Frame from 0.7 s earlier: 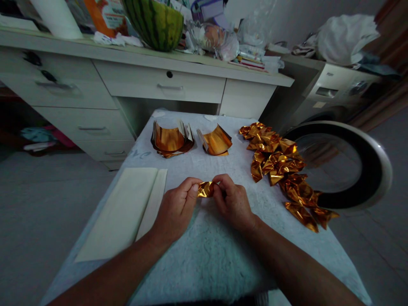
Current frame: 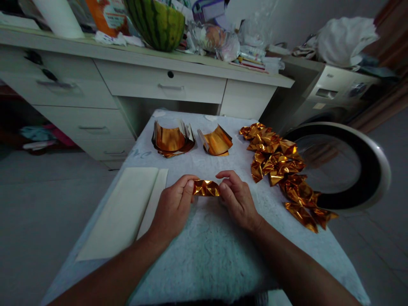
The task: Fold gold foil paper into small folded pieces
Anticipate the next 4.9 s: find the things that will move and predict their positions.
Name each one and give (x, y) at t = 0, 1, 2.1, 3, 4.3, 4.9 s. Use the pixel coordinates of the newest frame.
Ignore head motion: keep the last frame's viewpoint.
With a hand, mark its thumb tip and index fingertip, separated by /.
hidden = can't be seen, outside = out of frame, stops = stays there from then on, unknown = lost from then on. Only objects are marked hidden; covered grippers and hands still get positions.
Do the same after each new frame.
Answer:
small folded gold foil piece: (207, 189) (205, 189) (206, 189) (207, 187) (294, 158) (292, 149)
left hand: (194, 181)/(201, 183) (197, 184)/(203, 184) (199, 184)/(204, 182) (196, 182)/(203, 183) (202, 188)/(202, 176) (203, 190)/(203, 178)
right hand: (221, 184)/(215, 180) (215, 189)/(215, 189) (216, 188)/(216, 189) (219, 187)/(219, 181) (293, 162)/(295, 159) (294, 157)/(297, 156)

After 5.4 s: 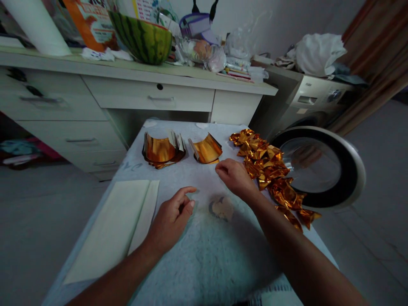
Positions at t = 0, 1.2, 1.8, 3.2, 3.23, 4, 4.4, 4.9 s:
gold foil sheet with white back: (207, 150) (203, 150) (186, 188) (196, 202) stops
left hand: (194, 202)/(197, 192) (193, 202)/(199, 198) (187, 199)/(181, 181) (180, 196)/(181, 183) (180, 199)/(184, 185) (199, 216)/(203, 215) (189, 202)/(189, 204) (188, 201)/(187, 193)
right hand: (219, 170)/(216, 174) (203, 160)/(204, 165) (207, 199)/(200, 202) (217, 195)/(211, 195) (218, 196)/(211, 195) (212, 196)/(216, 203) (207, 190)/(209, 194) (206, 192)/(209, 190)

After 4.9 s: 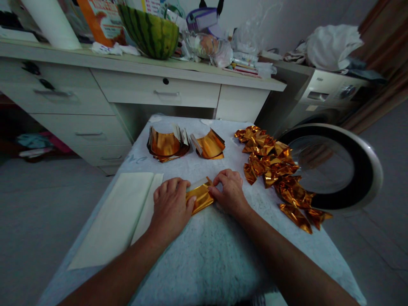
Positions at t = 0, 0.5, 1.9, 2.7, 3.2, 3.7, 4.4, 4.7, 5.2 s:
left hand: (191, 195)/(190, 187) (193, 197)/(195, 194) stops
right hand: (210, 187)/(213, 186) (211, 189)/(211, 185) (216, 183)/(217, 188) (217, 183)/(217, 189) (215, 186)/(219, 188) (217, 183)/(220, 189) stops

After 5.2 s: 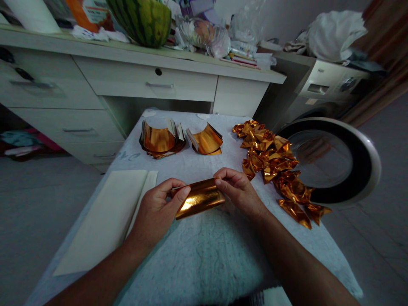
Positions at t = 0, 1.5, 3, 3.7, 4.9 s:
left hand: (190, 189)/(188, 193) (189, 195)/(189, 195) (194, 205)/(203, 200) (208, 233)/(213, 213) (186, 237)/(189, 231)
right hand: (215, 180)/(217, 185) (211, 187)/(212, 190) (207, 200)/(204, 193) (213, 196)/(203, 192) (192, 216)/(202, 192)

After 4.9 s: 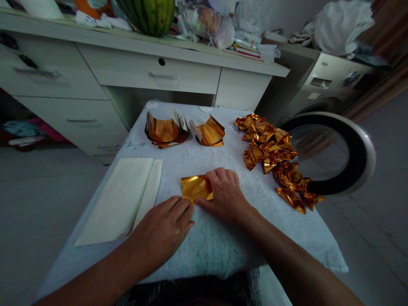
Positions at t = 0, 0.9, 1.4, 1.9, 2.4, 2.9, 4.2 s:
left hand: (190, 219)/(193, 214) (183, 216)/(190, 213) (199, 208)/(202, 200) (198, 205)/(202, 198) (197, 194)/(198, 199) (193, 192)/(190, 197) (190, 190)/(188, 196)
right hand: (195, 201)/(205, 181) (223, 189)/(209, 174) (222, 192)/(209, 180) (210, 199)/(209, 196) (210, 197)/(211, 194) (214, 189)/(214, 191) (215, 187)/(217, 189)

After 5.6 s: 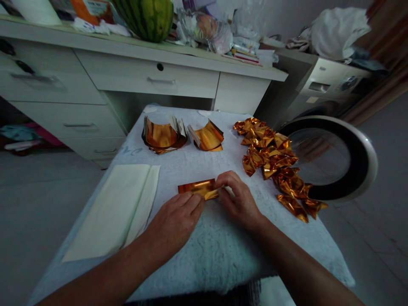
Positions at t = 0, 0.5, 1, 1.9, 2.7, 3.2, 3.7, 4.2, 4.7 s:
gold foil sheet with white back: (200, 190) (196, 192) (191, 192) (197, 191) (192, 194) (193, 194) (202, 194) (200, 183) (199, 193)
left hand: (194, 207)/(203, 205) (184, 211)/(194, 207) (179, 215)/(188, 209) (176, 218)/(188, 209) (176, 221)/(189, 208) (182, 206)/(184, 191) (189, 201)/(194, 178) (190, 187)/(186, 166) (191, 183)/(186, 166)
right hand: (223, 191)/(217, 190) (211, 194)/(205, 196) (195, 194)/(200, 190) (210, 192)/(211, 176) (203, 200)/(202, 205) (204, 202)/(203, 204) (209, 196)/(212, 173) (212, 187)/(211, 189) (212, 183)/(211, 183)

